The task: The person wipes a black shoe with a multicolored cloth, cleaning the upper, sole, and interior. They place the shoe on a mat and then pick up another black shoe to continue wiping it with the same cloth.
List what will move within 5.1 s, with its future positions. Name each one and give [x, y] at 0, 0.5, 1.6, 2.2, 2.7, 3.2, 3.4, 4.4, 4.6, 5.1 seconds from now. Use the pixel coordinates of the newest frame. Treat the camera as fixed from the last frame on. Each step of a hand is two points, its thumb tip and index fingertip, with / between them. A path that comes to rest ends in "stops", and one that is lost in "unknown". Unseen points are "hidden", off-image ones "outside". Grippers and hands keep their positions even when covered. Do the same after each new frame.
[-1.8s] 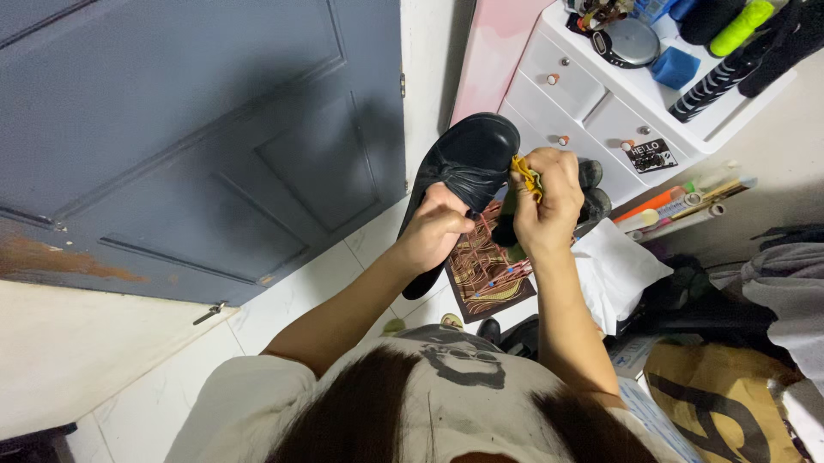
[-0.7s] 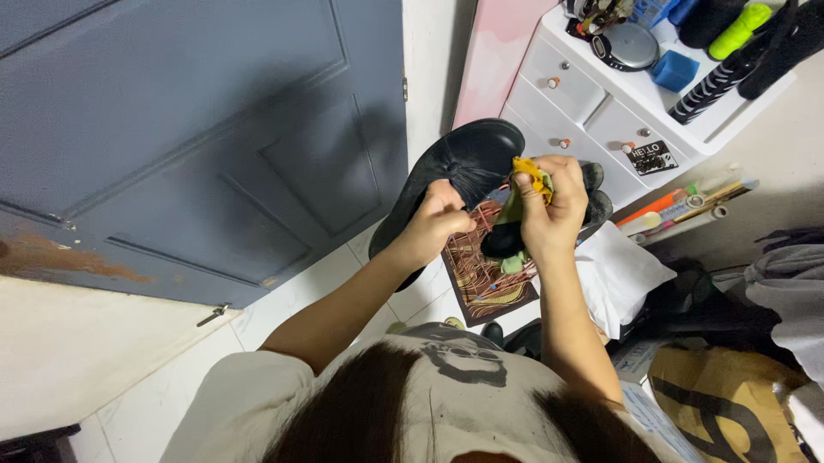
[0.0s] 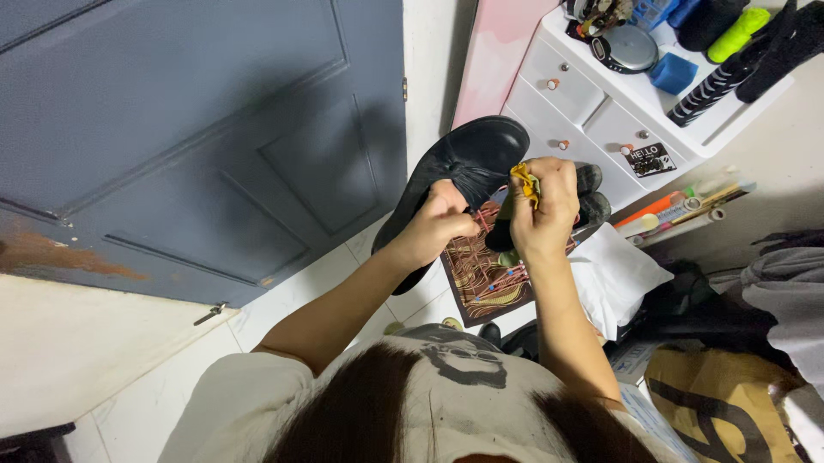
black flat shoe with pink lining: [445, 174] [435, 186] [417, 181] [409, 177] [423, 148] [419, 148] [417, 141] [415, 168] stops
multicolored cloth: [520, 193] [504, 207] [505, 214] [498, 212] [504, 227] [497, 216] [498, 217] [490, 189] [494, 197] [498, 190]
left hand: [472, 226]/[458, 209] [480, 228]/[471, 224] [472, 188]/[460, 207] [477, 208]/[479, 196] [475, 213]/[456, 212] [470, 215]/[452, 212] [468, 211]/[444, 212] [473, 213]/[473, 199] [468, 209]/[472, 201] [461, 202]/[470, 187]
right hand: [518, 178]/[526, 171] [497, 180]/[508, 168] [496, 176]/[503, 165] [479, 192]/[484, 177] [476, 210]/[476, 196] [480, 159]/[485, 159] [480, 174]/[481, 171] [481, 162]/[492, 155] [481, 178]/[488, 166] [487, 175]/[488, 160]

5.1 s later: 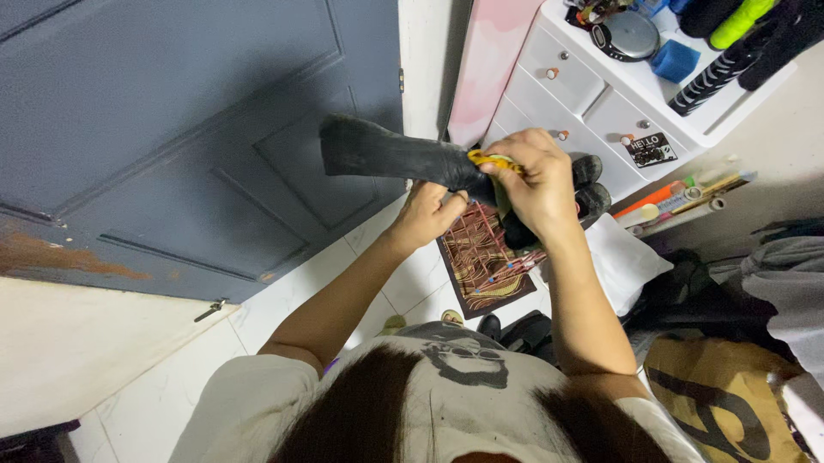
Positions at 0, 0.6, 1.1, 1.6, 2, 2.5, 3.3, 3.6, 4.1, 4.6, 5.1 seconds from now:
black flat shoe with pink lining: [412, 158] [418, 165] [448, 149] [442, 156] [477, 146] [452, 170] [438, 170] [445, 170] [440, 177] [438, 170] [451, 173]
multicolored cloth: [500, 184] [479, 186] [512, 200] [484, 182] [527, 154] [503, 177] [459, 162] [462, 181] [455, 164] [452, 158] [470, 162]
left hand: [462, 196]/[470, 181] [463, 192]/[470, 194] [438, 175]/[431, 173] [465, 195]/[471, 177] [494, 230]/[486, 186] [416, 152]/[457, 157] [409, 165]/[444, 156] [416, 170]/[453, 164] [417, 173]/[451, 166] [419, 176]/[452, 164] [437, 178]/[456, 161]
right hand: [487, 168]/[489, 153] [484, 194]/[479, 180] [526, 164]/[534, 159] [468, 181]/[488, 168] [518, 151]/[527, 150] [487, 146]/[501, 140] [457, 193]/[458, 150] [464, 195]/[453, 167] [454, 205]/[456, 163] [452, 207]/[442, 174] [468, 198]/[468, 165]

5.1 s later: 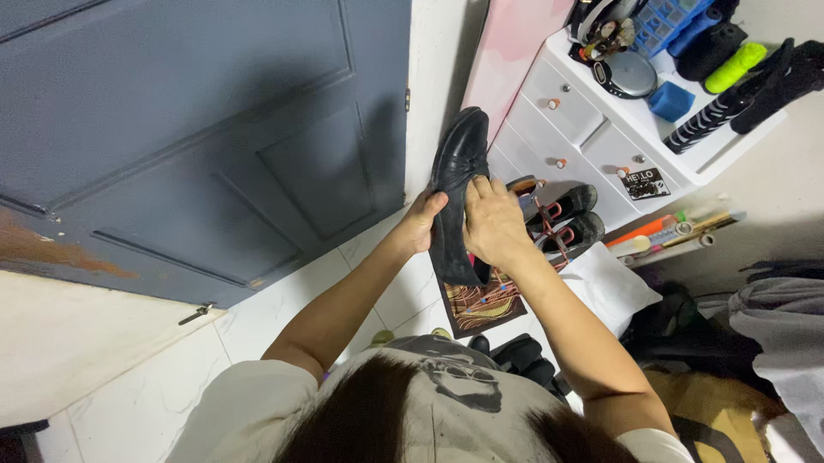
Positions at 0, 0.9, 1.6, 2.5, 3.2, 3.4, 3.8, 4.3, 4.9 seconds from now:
black flat shoe with pink lining: [455, 190] [434, 179] [451, 186] [464, 192] [443, 181] [447, 180] [452, 171] [441, 160] [449, 165]
multicolored cloth: [474, 181] [461, 185] [469, 160] hidden [445, 236] [458, 243] [480, 179] [468, 212] [475, 197]
left hand: [441, 194]/[459, 179] [398, 161]/[453, 170] [432, 169]/[457, 172] [451, 183]/[468, 182] [411, 159]/[453, 173] [422, 164]/[446, 170] [436, 165]/[445, 150] [423, 160]/[420, 130] [431, 175]/[433, 135]
right hand: [470, 216]/[472, 184] [468, 212]/[471, 197] [464, 183]/[464, 162] [477, 183]/[480, 181] [453, 262]/[436, 248] [469, 265]/[455, 254] [477, 214]/[464, 174] [472, 253]/[457, 234] [481, 197]/[469, 187]

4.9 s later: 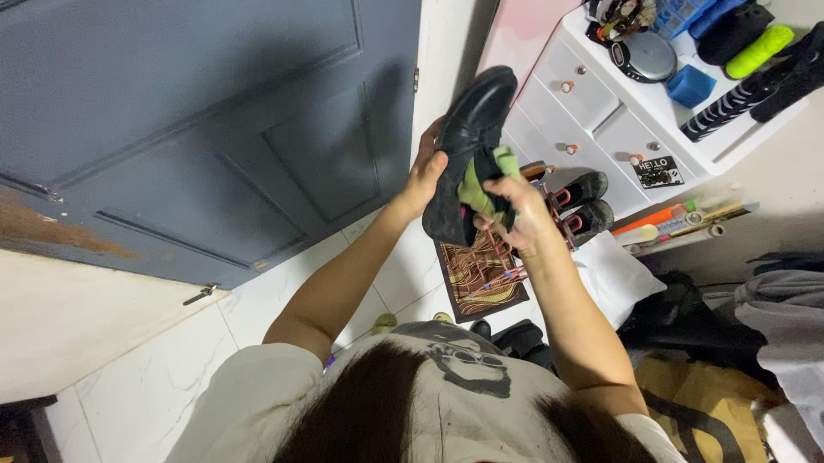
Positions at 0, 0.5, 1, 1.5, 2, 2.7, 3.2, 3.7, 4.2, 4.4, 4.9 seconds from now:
black flat shoe with pink lining: [461, 149] [461, 152] [467, 147] [471, 133] [465, 138] [464, 195] [461, 205] [456, 211] [467, 171] [470, 195] [451, 132]
multicolored cloth: [487, 183] [470, 232] [507, 165] [474, 202] [486, 213] [496, 131] [491, 121] [484, 149] [523, 107] [484, 132] [473, 188]
left hand: [443, 159]/[445, 118] [440, 141]/[439, 115] [444, 137]/[461, 106] [452, 135]/[435, 88] [445, 142]/[420, 95] [477, 178]/[466, 132] [478, 182]/[468, 149] [475, 183]/[466, 155] [473, 180]/[464, 153] [461, 168]/[455, 146] [437, 141]/[448, 128]
right hand: [494, 183]/[480, 173] [471, 242]/[466, 241] [525, 205]/[519, 192] [473, 235]/[470, 229] [485, 208]/[474, 198] [491, 172]/[476, 135] [500, 176]/[469, 150] [491, 198]/[462, 170] [526, 121]/[525, 101] [483, 170]/[481, 137] [481, 228]/[463, 193]

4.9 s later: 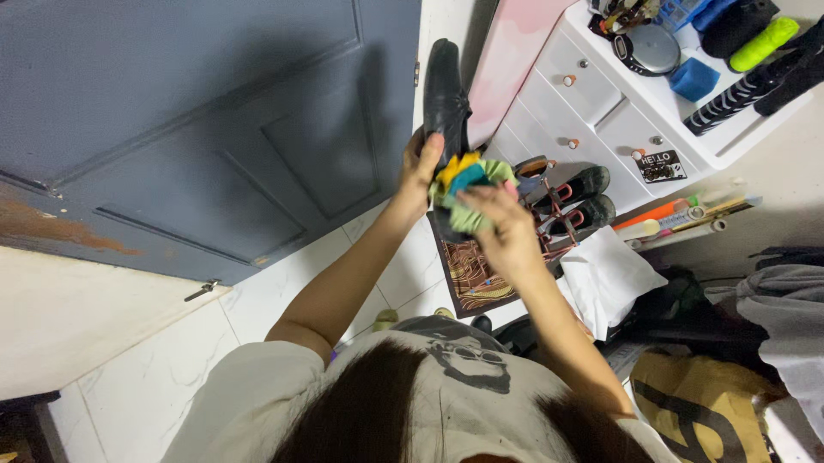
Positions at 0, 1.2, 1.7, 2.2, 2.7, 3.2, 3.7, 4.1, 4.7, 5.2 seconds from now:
black flat shoe with pink lining: [449, 131] [435, 130] [451, 119] [455, 154] [472, 165] [475, 164] [476, 160] [471, 168] stops
multicolored cloth: [471, 188] [478, 206] [479, 144] [485, 150] [499, 147] [513, 167] [507, 155] [512, 168] [507, 168] [500, 161]
left hand: [435, 141]/[447, 127] [415, 113]/[429, 113] [443, 141]/[460, 141] [450, 147]/[450, 136] [463, 180]/[461, 146] [468, 190]/[452, 139] [482, 203]/[455, 132] [469, 196]/[455, 142] [465, 204]/[451, 144] [463, 198]/[447, 142]
right hand: [480, 227]/[461, 192] [475, 245]/[463, 213] [479, 185]/[472, 154] [489, 183]/[488, 162] [498, 169]/[505, 152] [499, 177]/[501, 159] [495, 164]/[506, 163] [505, 165]/[503, 139] [499, 154]/[493, 140] [495, 146]/[495, 128]

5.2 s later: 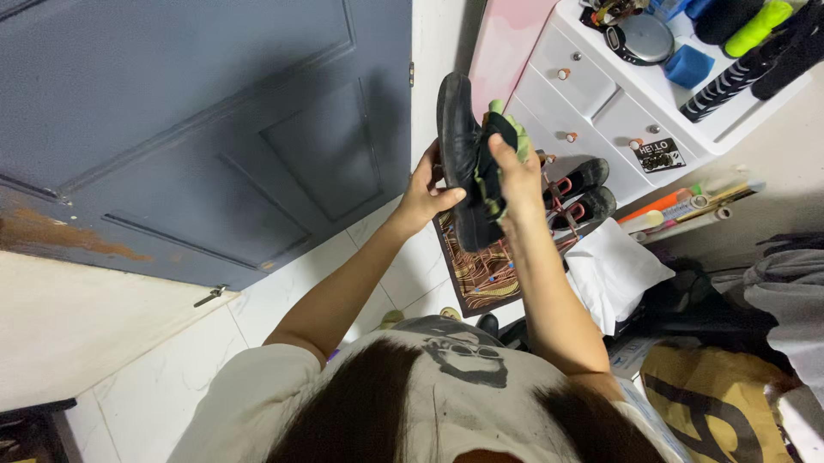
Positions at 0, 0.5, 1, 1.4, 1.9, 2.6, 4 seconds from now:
black flat shoe with pink lining: [463, 161] [443, 142] [438, 149] [438, 154] [465, 185] [464, 178] [481, 162]
multicolored cloth: [497, 154] [472, 167] [495, 175] [486, 173] [498, 182] [498, 181] [553, 203]
left hand: [462, 193]/[445, 139] [447, 162]/[437, 131] [434, 143]/[426, 137] [427, 138]/[422, 142] [446, 169]/[465, 187] [453, 164]/[474, 169] [456, 177]/[483, 177]
right hand: [491, 139]/[491, 122] [464, 179]/[467, 168] [481, 203]/[484, 184] [469, 204]/[477, 188] [492, 197]/[495, 178] [490, 202]/[505, 196] [559, 211]/[564, 195]

